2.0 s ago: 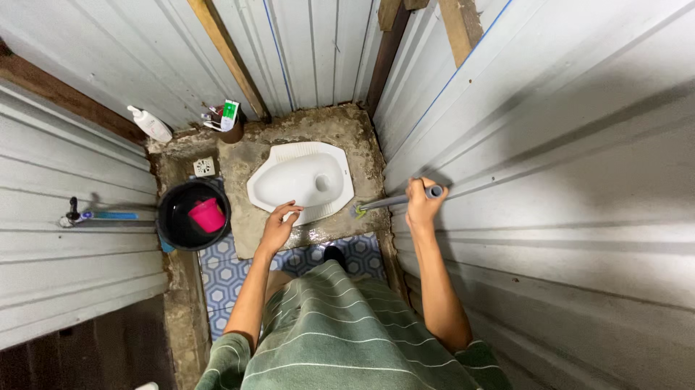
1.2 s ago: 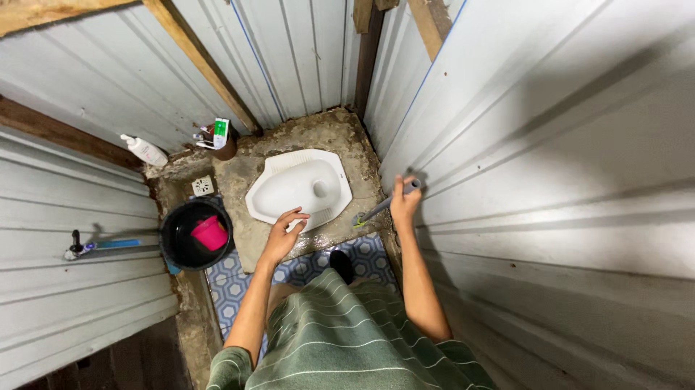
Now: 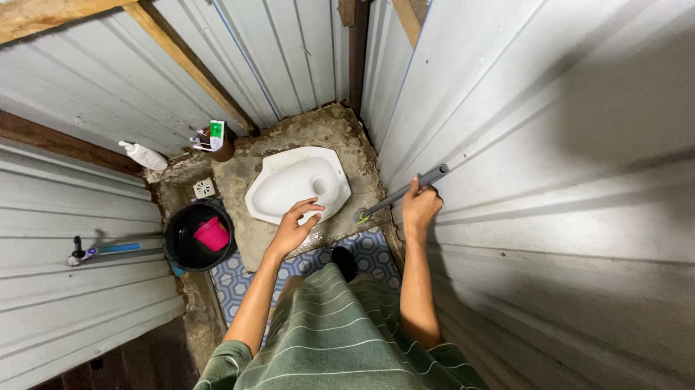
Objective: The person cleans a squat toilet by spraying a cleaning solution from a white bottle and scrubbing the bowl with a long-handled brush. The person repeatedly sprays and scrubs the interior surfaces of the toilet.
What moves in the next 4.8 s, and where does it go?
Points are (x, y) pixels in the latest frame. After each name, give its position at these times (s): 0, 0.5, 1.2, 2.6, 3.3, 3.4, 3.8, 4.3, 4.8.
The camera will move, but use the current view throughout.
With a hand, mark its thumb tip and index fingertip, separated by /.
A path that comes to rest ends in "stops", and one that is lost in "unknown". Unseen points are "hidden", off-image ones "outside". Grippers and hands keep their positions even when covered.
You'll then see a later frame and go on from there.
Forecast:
gray long-handled toilet brush: (399, 194) (331, 208) stops
spray bottle with red trigger: hidden hidden outside (100, 151) (97, 316) (102, 325) (134, 336) (160, 360) (208, 348)
left hand: (317, 217)/(323, 209) (278, 233)/(280, 223) (168, 151)/(160, 129) (90, 162)/(37, 136) (80, 312)/(65, 308) (84, 319)/(70, 319) (128, 329)/(103, 303) (186, 331)/(182, 313) (217, 303)/(219, 297)
right hand: (414, 181)/(413, 188) (360, 197)/(366, 202) (173, 17)/outside (120, 156)/(106, 130) (128, 308)/(113, 289) (133, 315)/(118, 296) (160, 326)/(139, 304) (189, 357)/(168, 328) (286, 275)/(289, 263)

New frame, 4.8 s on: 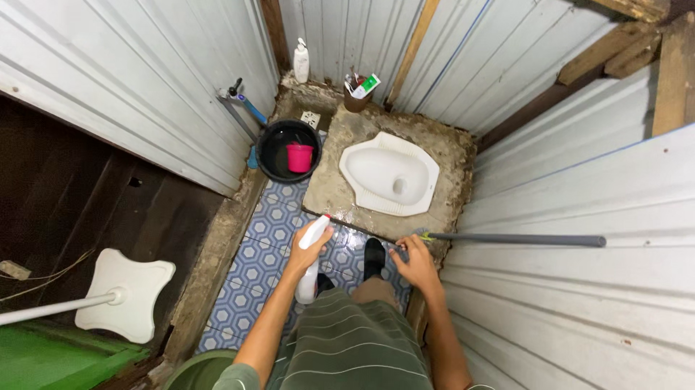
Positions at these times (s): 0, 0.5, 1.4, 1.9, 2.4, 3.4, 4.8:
spray bottle with red trigger: (309, 260) (334, 261) (374, 232) (368, 212) (367, 212) (366, 218) (339, 254)
left hand: (331, 230)/(330, 225) (358, 234)/(351, 233) (398, 215)/(386, 216) (386, 193)/(375, 191) (382, 191)/(368, 191) (384, 194)/(372, 198) (363, 234)/(350, 231)
right hand: (392, 251)/(399, 244) (418, 270)/(421, 264) (445, 242)/(447, 239) (451, 199)/(451, 196) (448, 196)/(447, 193) (442, 216)/(442, 213) (434, 250)/(438, 247)

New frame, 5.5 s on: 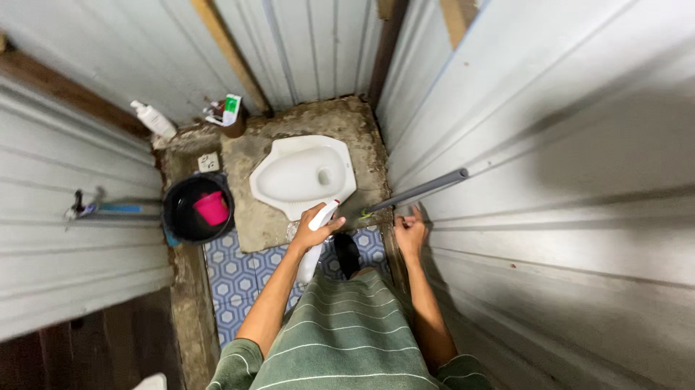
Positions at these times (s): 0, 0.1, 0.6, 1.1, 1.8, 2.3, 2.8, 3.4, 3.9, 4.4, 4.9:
gray long-handled toilet brush: (409, 194) (409, 194) (414, 194) (415, 190) (360, 199) (336, 182) (342, 153) (354, 134) (349, 140) (355, 144) (360, 165)
spray bottle with red trigger: (315, 241) (321, 238) (299, 245) (306, 238) (243, 293) (240, 278) (261, 257) (272, 254) (276, 254) (277, 254) (267, 263)
left hand: (343, 221)/(331, 220) (352, 218)/(337, 218) (322, 219)/(313, 214) (335, 220)/(327, 214) (256, 265)/(244, 266) (252, 250)/(242, 253) (269, 228)/(261, 232) (276, 225)/(269, 232) (282, 223)/(276, 228) (286, 227)/(277, 234) (278, 237)/(269, 243)
right hand: (399, 217)/(413, 206) (401, 210)/(416, 200) (411, 187)/(409, 200) (418, 181)/(425, 187) (369, 169)/(377, 182) (352, 153)/(359, 168) (349, 119)/(355, 137) (355, 109)/(364, 122) (355, 113)/(364, 126) (358, 118)/(368, 134) (368, 136)/(374, 154)

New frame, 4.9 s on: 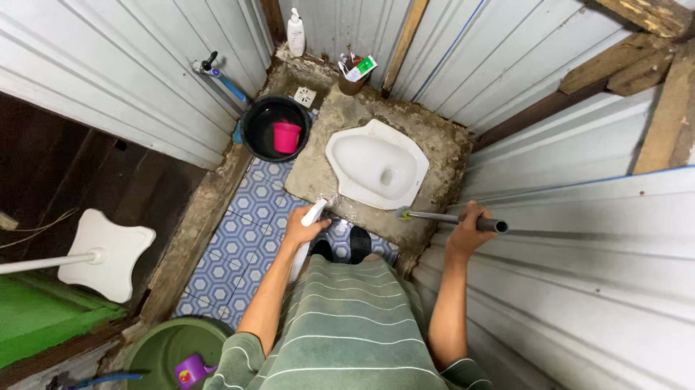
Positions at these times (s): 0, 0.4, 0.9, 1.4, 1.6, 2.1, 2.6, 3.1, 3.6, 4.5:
gray long-handled toilet brush: (448, 219) (431, 235) (421, 226) (434, 188) (442, 177) (445, 167) (454, 183) (468, 202) (448, 225) (428, 243)
spray bottle with red trigger: (305, 237) (300, 242) (298, 239) (307, 235) (322, 231) (333, 236) (340, 240) (337, 244) (305, 247) (288, 244)
left hand: (329, 222)/(318, 222) (325, 226)/(316, 223) (324, 222)/(313, 218) (328, 213)/(319, 212) (343, 211)/(330, 200) (350, 217)/(344, 208) (363, 225)/(355, 219) (359, 231)/(355, 215) (327, 236)/(320, 232) (312, 230)/(303, 225)
right hand: (478, 203)/(471, 222) (468, 230)/(458, 245) (453, 216)/(441, 235) (455, 173)/(452, 192) (460, 160)/(459, 180) (465, 146)/(468, 165) (476, 162)/(478, 181) (493, 186)/(492, 207) (477, 212)/(471, 232) (458, 239)/(446, 256)

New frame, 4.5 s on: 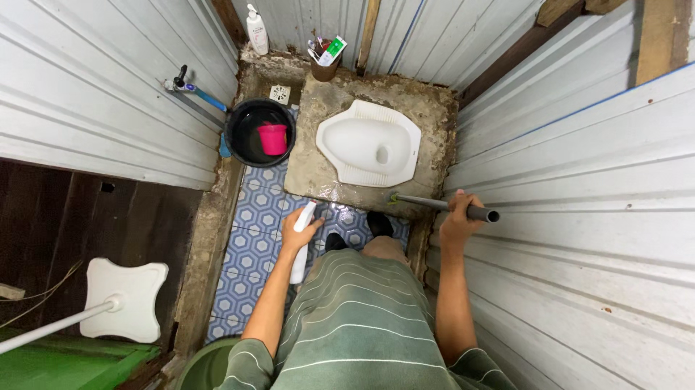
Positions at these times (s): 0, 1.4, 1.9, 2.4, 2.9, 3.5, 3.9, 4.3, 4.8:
gray long-handled toilet brush: (439, 204) (443, 149) (400, 169) (392, 192) (385, 214) (384, 216) (388, 209) (366, 187) (382, 182)
spray bottle with red trigger: (301, 241) (327, 212) (332, 218) (321, 240) (314, 231) (303, 242) (299, 242) (299, 233) (304, 222)
left hand: (321, 222)/(311, 219) (341, 186)/(333, 191) (351, 200)/(339, 203) (346, 225)/(338, 217) (341, 220)/(332, 215) (330, 229)/(319, 227) (321, 227)/(310, 224) (316, 213)/(306, 210) (322, 204)/(313, 200)
right hand: (467, 193)/(459, 212) (459, 135)/(463, 147) (417, 174)/(421, 184) (408, 207)/(412, 215) (394, 239)/(400, 249) (390, 240)/(397, 249) (398, 231)/(404, 239) (379, 211)/(384, 215) (392, 203)/(403, 209)

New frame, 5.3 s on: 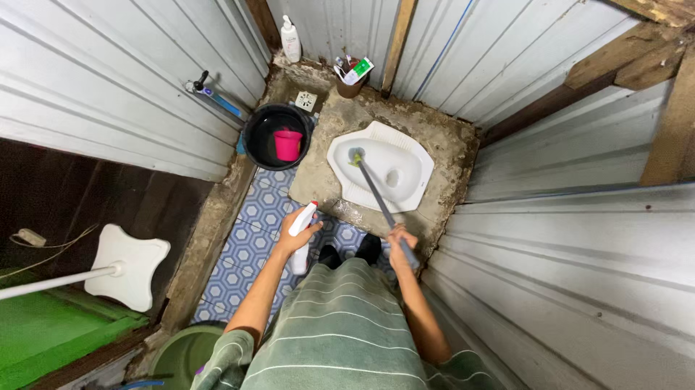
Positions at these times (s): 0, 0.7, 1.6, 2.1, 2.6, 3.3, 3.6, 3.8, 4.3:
gray long-handled toilet brush: (383, 208) (380, 208) (308, 230) (307, 233) (328, 216) (364, 208) (371, 209) (374, 201) (365, 206)
spray bottle with red trigger: (301, 236) (294, 239) (214, 240) (216, 248) (222, 247) (288, 233) (292, 237) (289, 241) (281, 244)
left hand: (321, 225)/(314, 219) (316, 227)/(308, 220) (240, 238)/(242, 224) (243, 247)/(242, 236) (248, 243)/(247, 232) (312, 225)/(307, 216) (315, 226)/(309, 218) (313, 230)/(307, 222) (305, 234)/(300, 225)
right hand: (386, 236)/(397, 244) (380, 240)/(390, 245) (309, 257)/(313, 265) (304, 251)/(305, 262) (317, 242)/(323, 248) (359, 236)/(369, 239) (370, 237)/(380, 239) (372, 233)/(380, 235) (363, 228)/(374, 232)

